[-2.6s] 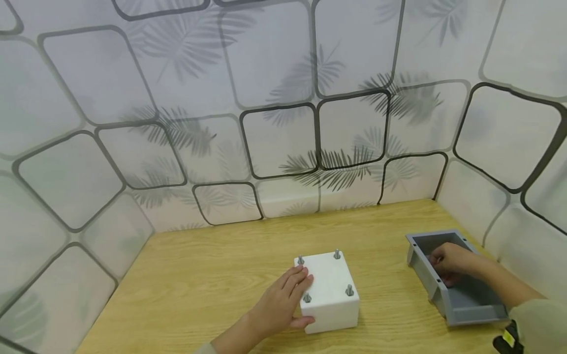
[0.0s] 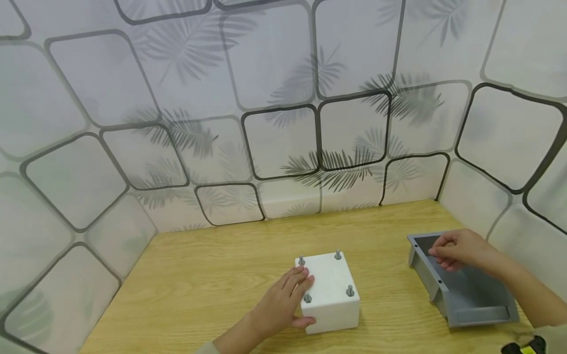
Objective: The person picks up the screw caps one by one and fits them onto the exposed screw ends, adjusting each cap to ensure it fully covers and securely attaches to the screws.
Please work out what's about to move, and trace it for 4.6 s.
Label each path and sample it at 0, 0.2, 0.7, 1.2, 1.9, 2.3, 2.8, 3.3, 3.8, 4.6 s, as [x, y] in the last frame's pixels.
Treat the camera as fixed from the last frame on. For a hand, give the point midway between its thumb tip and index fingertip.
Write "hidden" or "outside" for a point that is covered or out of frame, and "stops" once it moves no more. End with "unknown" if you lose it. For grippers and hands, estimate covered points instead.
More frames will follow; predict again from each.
right hand: [429, 253] [428, 254] [422, 252] [406, 247] [388, 245] [371, 243] [352, 240] [342, 238] [329, 240] [312, 242]

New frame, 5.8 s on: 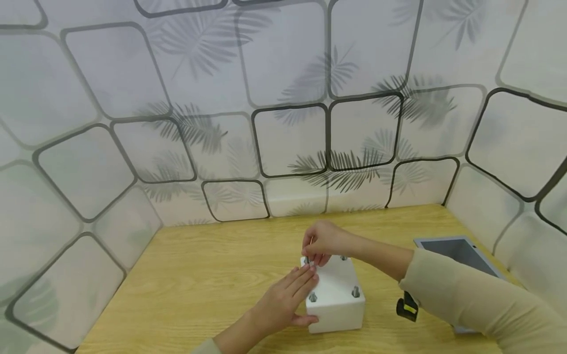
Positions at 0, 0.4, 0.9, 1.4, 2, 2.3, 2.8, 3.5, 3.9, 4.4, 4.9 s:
right hand: [304, 253] [303, 253] [303, 257] [304, 258] [304, 259] [304, 258] [306, 251] [316, 246] [320, 243] [328, 237] [338, 237]

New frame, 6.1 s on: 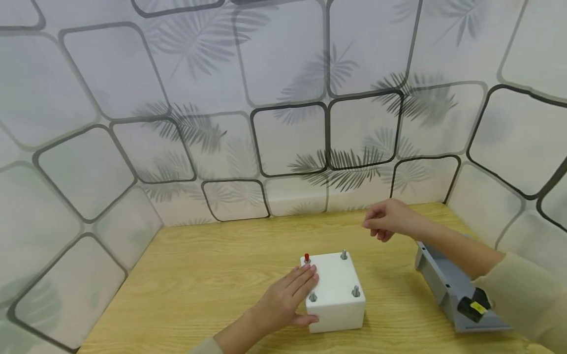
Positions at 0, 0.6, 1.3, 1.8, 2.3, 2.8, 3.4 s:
right hand: [363, 226] [374, 224] [387, 226] [396, 226] [410, 224] [426, 231] [435, 248]

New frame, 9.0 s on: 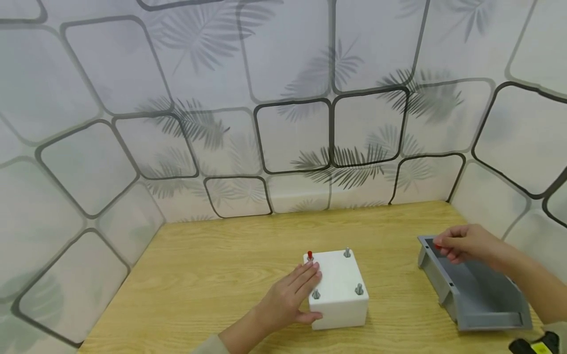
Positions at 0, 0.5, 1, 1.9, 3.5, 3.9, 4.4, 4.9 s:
red screw cap: [437, 246] [429, 247] [422, 249] [399, 258] [359, 268] [346, 268] [335, 270] [324, 273]
right hand: [433, 244] [427, 244] [421, 246] [397, 255] [357, 265] [345, 265] [332, 267] [322, 271]

